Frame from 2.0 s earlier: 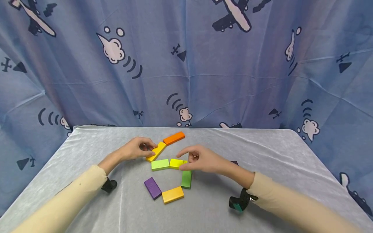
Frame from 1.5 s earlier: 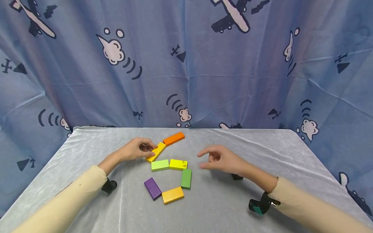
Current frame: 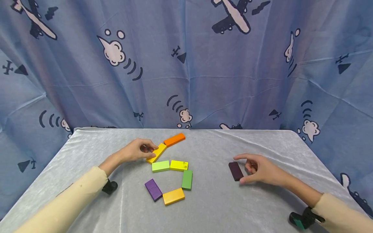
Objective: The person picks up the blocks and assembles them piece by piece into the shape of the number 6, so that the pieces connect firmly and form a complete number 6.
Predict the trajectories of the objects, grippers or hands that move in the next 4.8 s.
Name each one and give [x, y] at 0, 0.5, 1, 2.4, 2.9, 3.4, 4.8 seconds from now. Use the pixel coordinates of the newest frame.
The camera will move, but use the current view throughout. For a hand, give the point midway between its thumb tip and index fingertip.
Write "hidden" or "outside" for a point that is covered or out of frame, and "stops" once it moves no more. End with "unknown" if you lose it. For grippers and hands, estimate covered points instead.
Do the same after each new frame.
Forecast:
dark brown block: [235, 171] [235, 171] [234, 171] [196, 161] [179, 160] [167, 164] [151, 170]
right hand: [242, 169] [242, 170] [241, 170] [202, 161] [185, 159] [173, 163] [157, 170]

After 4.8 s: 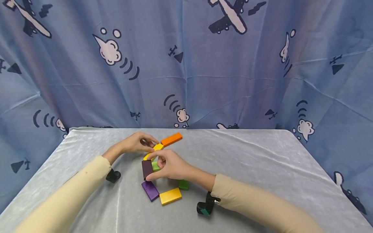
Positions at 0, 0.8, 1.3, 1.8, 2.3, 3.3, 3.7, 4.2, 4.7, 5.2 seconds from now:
dark brown block: [147, 170] [140, 174] [140, 170] stops
right hand: [153, 170] [146, 173] [145, 169] [145, 171] [146, 171] [143, 172] stops

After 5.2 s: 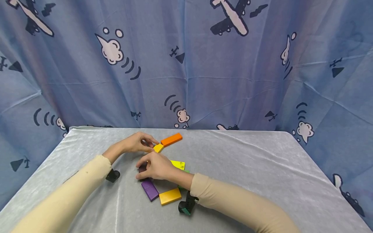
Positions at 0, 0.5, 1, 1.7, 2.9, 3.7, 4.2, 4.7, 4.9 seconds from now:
right hand: [143, 172] [144, 171] [153, 178] [159, 190] [156, 193] [158, 192] [158, 191] [161, 190] [169, 190]

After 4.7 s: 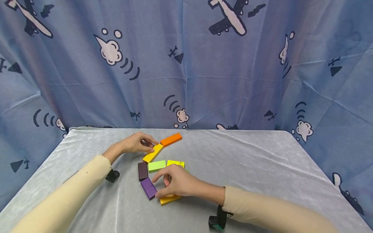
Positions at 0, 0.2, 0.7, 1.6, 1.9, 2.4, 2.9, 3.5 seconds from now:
right hand: [161, 190] [168, 190] [176, 195] [176, 195] [176, 195] [177, 194] [192, 184] [194, 185]

